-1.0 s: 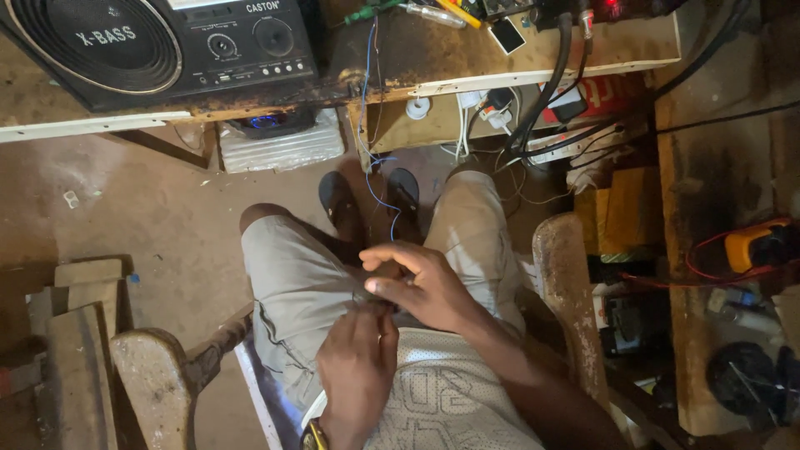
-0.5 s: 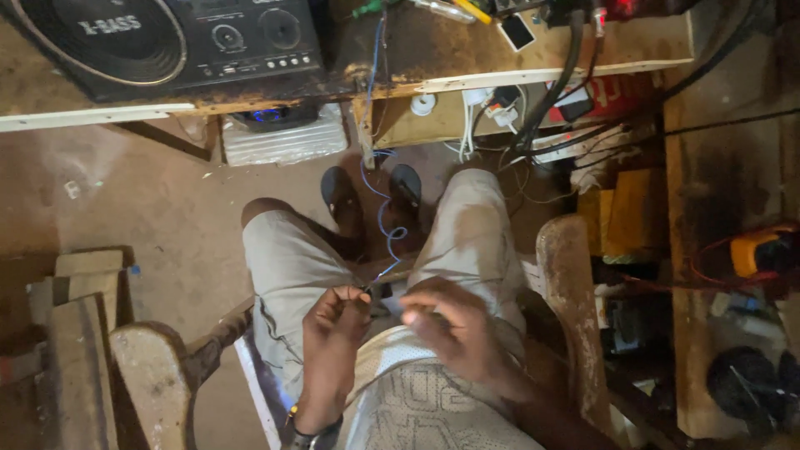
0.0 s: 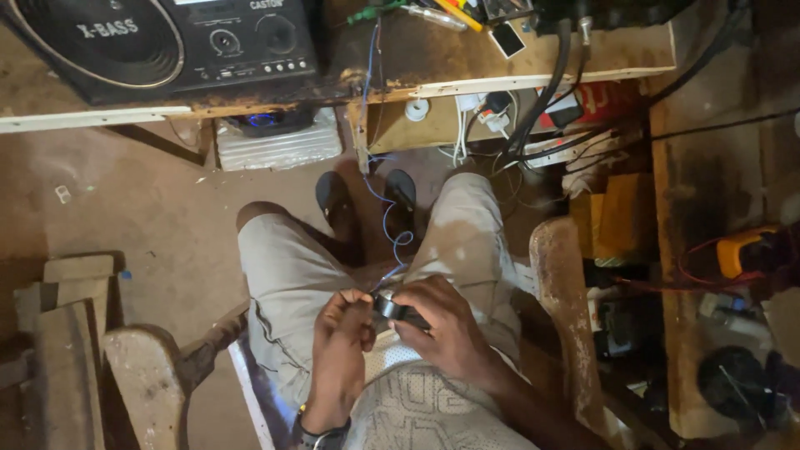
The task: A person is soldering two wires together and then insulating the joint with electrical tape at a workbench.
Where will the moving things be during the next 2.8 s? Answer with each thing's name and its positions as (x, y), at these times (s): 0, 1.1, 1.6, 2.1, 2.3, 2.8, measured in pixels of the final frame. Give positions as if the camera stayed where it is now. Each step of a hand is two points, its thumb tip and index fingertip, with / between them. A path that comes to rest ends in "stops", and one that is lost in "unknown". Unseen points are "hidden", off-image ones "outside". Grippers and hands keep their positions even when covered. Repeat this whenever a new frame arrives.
roll of black electrical tape: (391, 309) (407, 335) (406, 348) (411, 349) (410, 343) (389, 308)
thin blue wire spliced to a black wire: (396, 240) (386, 231) (381, 228) (378, 228) (384, 231) (393, 239)
left hand: (365, 302)/(365, 304) (385, 312)/(389, 329) (383, 329)/(385, 344) (393, 360)/(393, 351) (394, 362)/(391, 355) (387, 340)/(385, 336)
right hand: (394, 323)/(396, 303) (405, 349)/(406, 326) (398, 372)/(389, 331) (400, 378)/(396, 330) (398, 359)/(396, 328) (409, 312)/(396, 285)

